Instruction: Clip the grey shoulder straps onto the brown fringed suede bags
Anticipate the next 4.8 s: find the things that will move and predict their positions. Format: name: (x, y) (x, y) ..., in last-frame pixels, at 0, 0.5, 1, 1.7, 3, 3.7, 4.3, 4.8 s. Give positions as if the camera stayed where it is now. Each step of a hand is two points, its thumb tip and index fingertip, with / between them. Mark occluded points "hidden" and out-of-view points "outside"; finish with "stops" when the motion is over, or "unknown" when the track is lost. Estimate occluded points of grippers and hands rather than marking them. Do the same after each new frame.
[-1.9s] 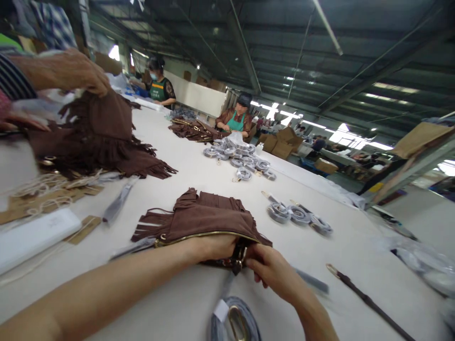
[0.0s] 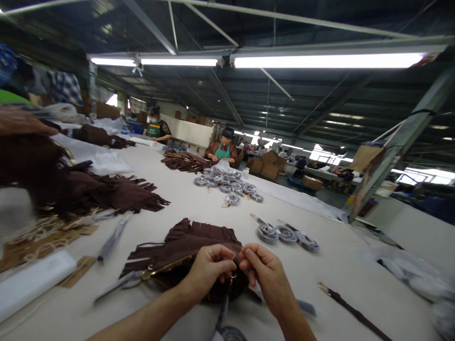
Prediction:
brown fringed suede bag: (193, 250) (193, 248) (191, 250) (189, 250) (198, 252) (203, 266) (204, 262) (190, 275)
coiled grey shoulder strap: (230, 333) (231, 335) outside outside outside outside hidden hidden
left hand: (237, 267)/(235, 265) (231, 260)/(229, 264) (226, 265)/(226, 270) (225, 265)/(226, 270) (213, 273)/(219, 281) (191, 249)/(192, 256) (193, 273)/(195, 283) (112, 332)/(129, 325)
right hand: (244, 249)/(240, 257) (234, 256)/(229, 260) (231, 260)/(227, 266) (231, 261)/(227, 269) (246, 285)/(242, 291) outside (195, 272)/(198, 272) outside

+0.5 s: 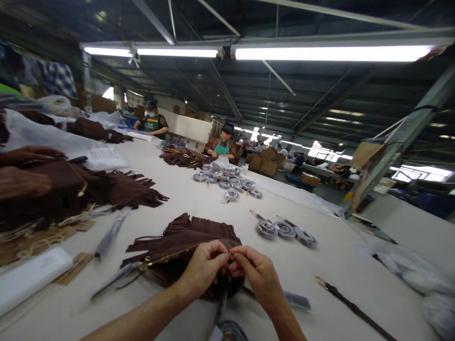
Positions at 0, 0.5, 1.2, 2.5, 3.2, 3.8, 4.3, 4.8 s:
brown fringed suede bag: (192, 244) (190, 246) (188, 247) (197, 249) (202, 263) (203, 258) (189, 272) (191, 271)
coiled grey shoulder strap: (230, 332) (229, 338) (227, 340) outside outside hidden hidden hidden
left hand: (230, 257)/(228, 261) (226, 261)/(226, 266) (225, 262)/(226, 267) (212, 269)/(219, 278) (190, 246)/(191, 252) (192, 270)/(194, 280) (108, 330)/(126, 322) outside/(134, 322)
right hand: (234, 252)/(229, 257) (231, 256)/(226, 263) (231, 258)/(227, 265) (246, 282)/(242, 288) outside (194, 268)/(197, 269) outside outside/(115, 334)

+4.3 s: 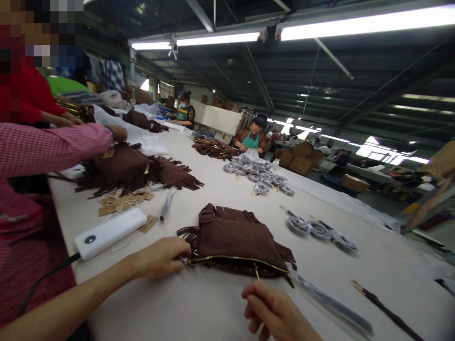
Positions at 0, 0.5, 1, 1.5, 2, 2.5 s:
left hand: (180, 265)/(189, 264) (186, 271)/(200, 263) (203, 274)/(199, 270) (200, 268)/(195, 260) (201, 272)/(197, 265) (207, 264)/(199, 257)
right hand: (244, 297)/(244, 305) (179, 294)/(183, 269) (199, 266)/(198, 271) (263, 289)/(259, 278) (235, 257)/(228, 256) (219, 284)/(216, 275)

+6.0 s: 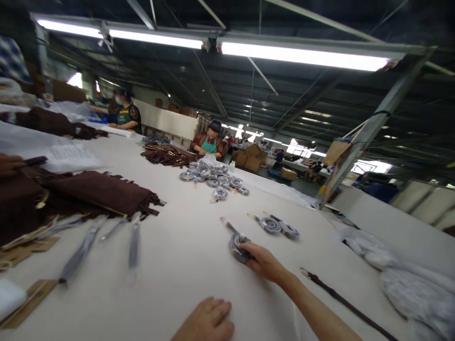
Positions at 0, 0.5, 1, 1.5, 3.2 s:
coiled grey shoulder strap: (240, 247) (241, 271) (247, 273) (258, 283) outside
left hand: outside/(229, 333) (208, 270)/(220, 248) (213, 276)/(225, 271) (216, 304)/(218, 319) outside
right hand: (249, 259)/(238, 249) (258, 290)/(238, 266) (313, 324)/(312, 337) outside outside

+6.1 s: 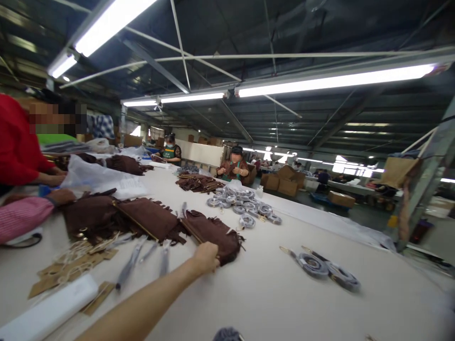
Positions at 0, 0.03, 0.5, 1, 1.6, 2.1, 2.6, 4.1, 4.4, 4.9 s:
coiled grey shoulder strap: hidden hidden hidden outside outside (262, 304) (226, 337) (242, 324) (246, 323) (247, 325)
brown fringed suede bag: (213, 235) (220, 239) (242, 266) (233, 269) (226, 267) (217, 259) (222, 272) (212, 271) (211, 268) (215, 276)
left hand: (218, 265)/(217, 262) (228, 272)/(226, 269) (207, 264)/(214, 259) (204, 300)/(210, 298) (200, 289)/(203, 290) (206, 281)/(214, 274) (204, 254)/(204, 260) (183, 277)/(191, 273) (183, 272)/(189, 269) (190, 279)/(195, 280)

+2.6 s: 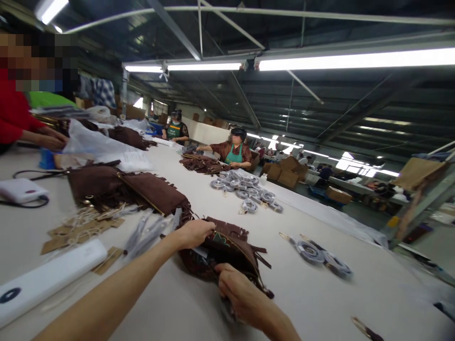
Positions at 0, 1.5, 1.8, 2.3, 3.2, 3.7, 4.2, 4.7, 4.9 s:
coiled grey shoulder strap: (229, 309) (245, 299) (248, 298) (248, 299) (225, 308) (222, 313) (219, 317) (220, 321) (220, 322)
brown fringed suede bag: (226, 251) (216, 249) (215, 246) (218, 254) stops
left hand: (209, 233)/(209, 238) (187, 251)/(195, 248) (187, 247)/(193, 245) (194, 254)/(199, 255) (204, 263)/(201, 271) (198, 250)/(197, 259) (191, 258)/(191, 264) stops
right hand: (227, 283)/(221, 298) (196, 252)/(195, 267) (198, 260)/(199, 277) (196, 259)/(196, 273) (203, 256)/(202, 254) (205, 251)/(204, 250) (199, 255)/(206, 257) stops

